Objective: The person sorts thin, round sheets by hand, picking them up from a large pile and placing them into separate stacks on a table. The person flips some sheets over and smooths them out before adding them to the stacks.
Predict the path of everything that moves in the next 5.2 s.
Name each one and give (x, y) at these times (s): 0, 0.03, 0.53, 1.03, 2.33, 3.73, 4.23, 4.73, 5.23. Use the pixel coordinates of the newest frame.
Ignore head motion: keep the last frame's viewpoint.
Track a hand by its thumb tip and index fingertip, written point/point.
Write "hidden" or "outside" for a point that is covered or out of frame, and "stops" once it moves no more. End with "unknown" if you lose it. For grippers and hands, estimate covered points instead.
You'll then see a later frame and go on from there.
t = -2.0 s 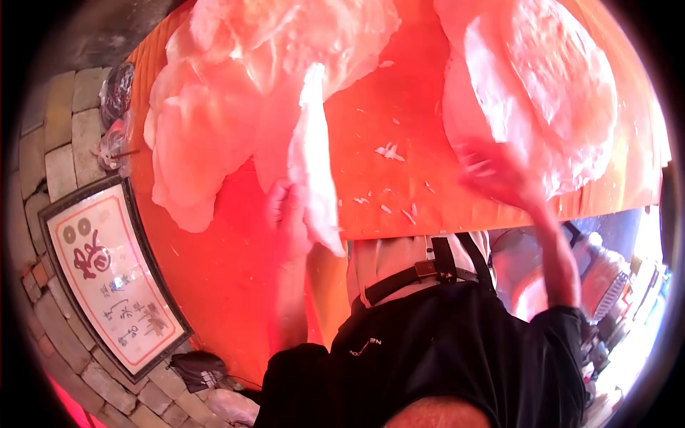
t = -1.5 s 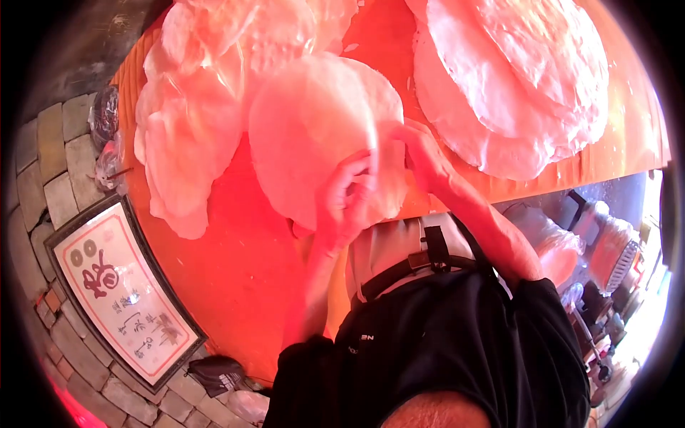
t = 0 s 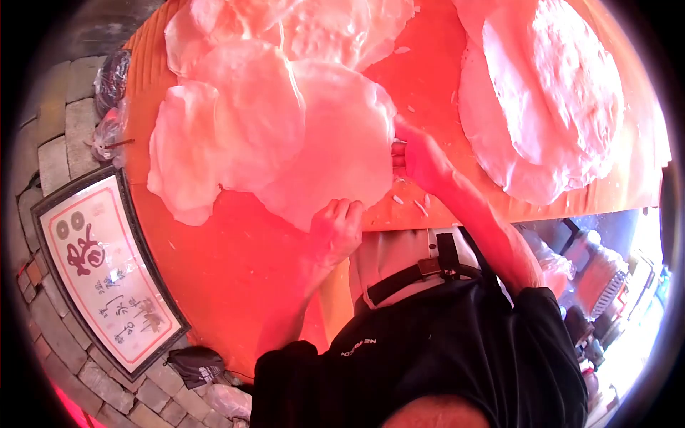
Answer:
thin round white sheet: (330, 144) (331, 145) (375, 157) (615, 79) (575, 75) hidden hidden hidden hidden
thin round white sheet: (248, 112) (248, 112) (248, 112) (251, 101) (273, 24) hidden hidden hidden hidden
thin round white sheet: hidden hidden hidden hidden hidden (302, 22) (361, 123) hidden (605, 85)
thin round white sheet: hidden hidden hidden hidden hidden hidden (283, 43) (283, 43) (324, 5)
left hand: (361, 215)/(357, 209) (367, 217)/(362, 211) (305, 170)/(285, 153) (271, 159)/(271, 160) (254, 63)/(249, 63) (267, 58)/(264, 64) (403, 215)/(394, 205) (312, 85)/(298, 60) (274, 64)/(271, 64)
right hand: (394, 119)/(373, 141) (391, 124)/(375, 143) (432, 154)/(424, 151) unknown

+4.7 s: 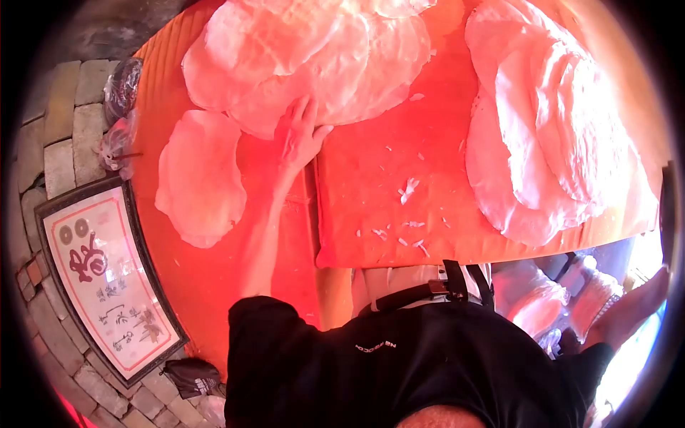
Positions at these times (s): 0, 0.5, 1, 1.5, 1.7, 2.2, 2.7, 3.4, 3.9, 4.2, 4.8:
thin round white sheet: (629, 96) (608, 141) (608, 141) hidden hidden hidden hidden hidden hidden hidden hidden
thin round white sheet: (308, 91) (347, 53) (513, 129) (598, 104) (588, 115) stops
thin round white sheet: (268, 34) (268, 34) (268, 34) (268, 34) (275, 22) (298, 73) (333, 187) (329, 204) (298, 275) (284, 271) (279, 252)
thin round white sheet: (391, 59) (391, 59) (391, 59) (391, 59) (391, 59) (391, 59) (337, 57) (332, 173) (334, 172) (309, 213) (307, 212)
left hand: (327, 125)/(314, 99) (295, 113)/(292, 110) (448, 244)/(451, 226) (265, 107)/(256, 102) (242, 76)/(242, 77) (266, 149)/(263, 138) (316, 258)/(316, 245) (297, 263)/(307, 247) (280, 270)/(288, 245) (289, 266)/(292, 243) (302, 261)/(297, 241)

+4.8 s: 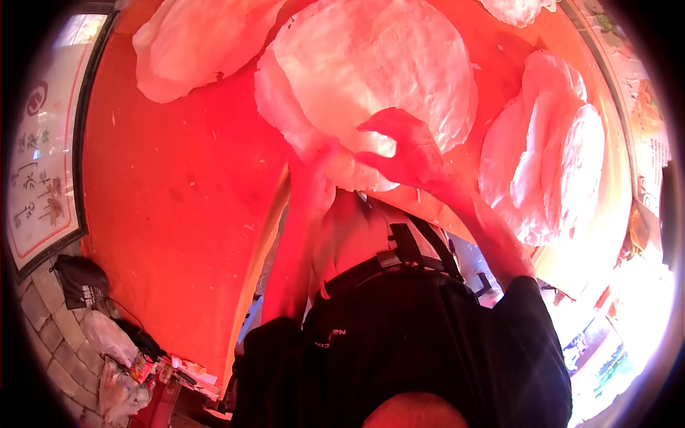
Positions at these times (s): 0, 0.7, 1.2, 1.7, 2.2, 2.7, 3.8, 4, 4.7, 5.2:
thin round white sheet: (291, 118) (295, 131) (319, 142) (347, 177) hidden hidden hidden hidden hidden hidden
thin round white sheet: (372, 83) (387, 65) (382, 69) (382, 79) (364, 99) (252, 140) (191, 212) stops
thin round white sheet: (203, 43) (203, 43) (203, 43) (203, 43) (203, 43) (203, 43) (203, 43) (203, 43) (195, 30) (276, 56)
left hand: (319, 139)/(317, 118) (303, 141)/(312, 123) (294, 148)/(310, 128) (271, 164)/(303, 135) (314, 158)/(318, 137) (213, 214)/(211, 196) unknown
right hand: (363, 149)/(365, 128) (423, 84)/(427, 82) (391, 143)/(393, 127) (476, 58)/(470, 61) (442, 135)/(439, 146) (369, 122)/(360, 117) unknown

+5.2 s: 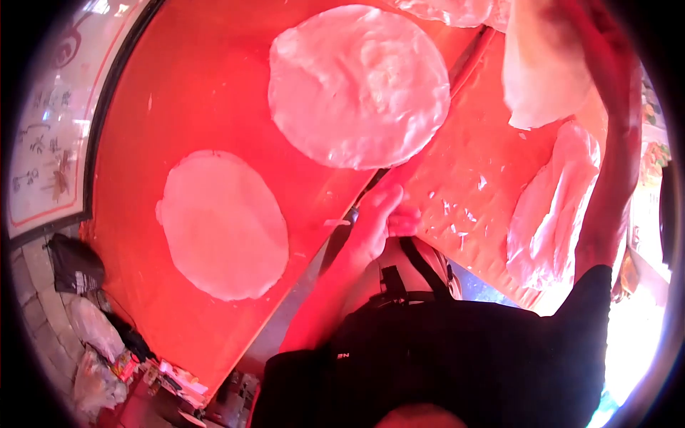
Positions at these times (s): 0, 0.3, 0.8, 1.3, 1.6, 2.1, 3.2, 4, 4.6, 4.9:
thin round white sheet: (359, 86) (359, 86) (359, 86) (359, 86) (358, 87) (515, 95) (547, 45) hidden hidden hidden
thin round white sheet: (546, 66) (319, 115) (218, 207) (222, 226) stops
thin round white sheet: hidden hidden hidden hidden hidden outside outside (606, 188) (578, 204) (578, 204)
thin round white sheet: hidden hidden hidden hidden hidden hidden hidden outside (490, 1) (485, 0)
left hand: (388, 182)/(398, 181) (268, 202)/(288, 178) (216, 273)/(205, 257) (218, 307)/(209, 307) (246, 276)/(234, 266) (348, 229)/(345, 213) (386, 105)/(367, 82) stops
right hand: (551, 18)/(539, 4) (368, 211)/(360, 200) (292, 255)/(276, 248) (332, 182)/(340, 173) (425, 75)/(436, 87) (617, 136)/(613, 130) (453, 22)/(453, 13) (630, 172)/(633, 171) (526, 25)/(527, 28) (527, 23)/(526, 32)

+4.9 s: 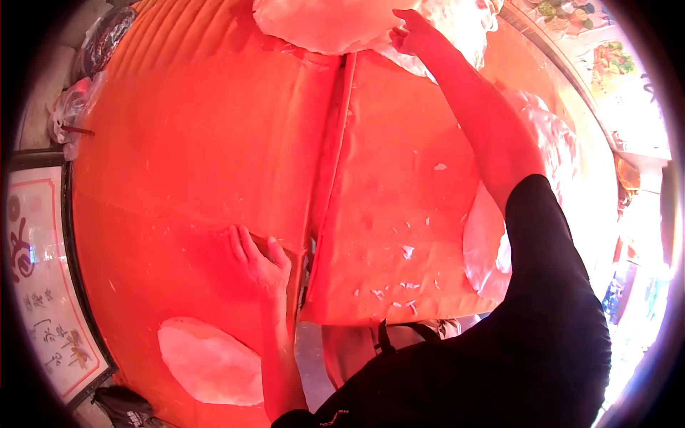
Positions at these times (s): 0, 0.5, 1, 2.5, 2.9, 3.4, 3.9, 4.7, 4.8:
thin round white sheet: (326, 21) (326, 23) (229, 26) (374, 231) (373, 246) (376, 253) (372, 238) (366, 255) (364, 247)
left hand: (268, 238)/(241, 227) (268, 237)/(242, 226) (265, 240)/(242, 229) (338, 294)/(341, 275) (334, 290)/(333, 278) (339, 291)/(339, 282) (334, 300)/(338, 294) (309, 310)/(319, 301) (313, 311)/(321, 301)
right hand: (393, 11)/(399, 20) (390, 9)/(389, 15) outside (364, 281)/(359, 270) (378, 298)/(388, 298) (443, 190)/(441, 179) (382, 274)/(378, 274) (380, 332)/(374, 303) (348, 323)/(349, 291)

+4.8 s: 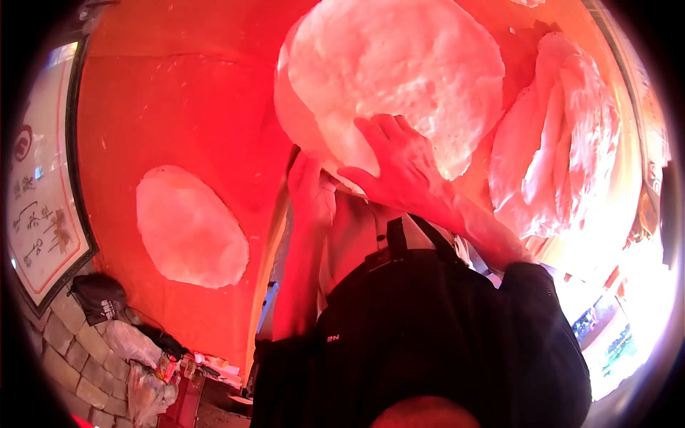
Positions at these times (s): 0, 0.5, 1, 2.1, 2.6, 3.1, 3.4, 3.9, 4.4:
thin round white sheet: (391, 88) (385, 82) (386, 87) (391, 82) (382, 188) hidden hidden hidden hidden
thin round white sheet: outside outside outside outside (381, 83) (316, 131) (206, 326) (149, 334) (176, 259)
left hand: (311, 152)/(324, 143) (320, 155)/(318, 136) (320, 156)/(324, 147) (330, 145)/(327, 128) (314, 147)/(329, 126) (277, 164)/(314, 123) (286, 193)/(299, 173) (178, 289)/(174, 272) (195, 285)/(189, 282)
right hand: (351, 170)/(362, 126) (343, 183)/(342, 165) outside outside (429, 183)/(417, 171) (404, 177)/(366, 150) (216, 263)/(180, 234) (166, 258)/(154, 235) (185, 200)/(182, 178)

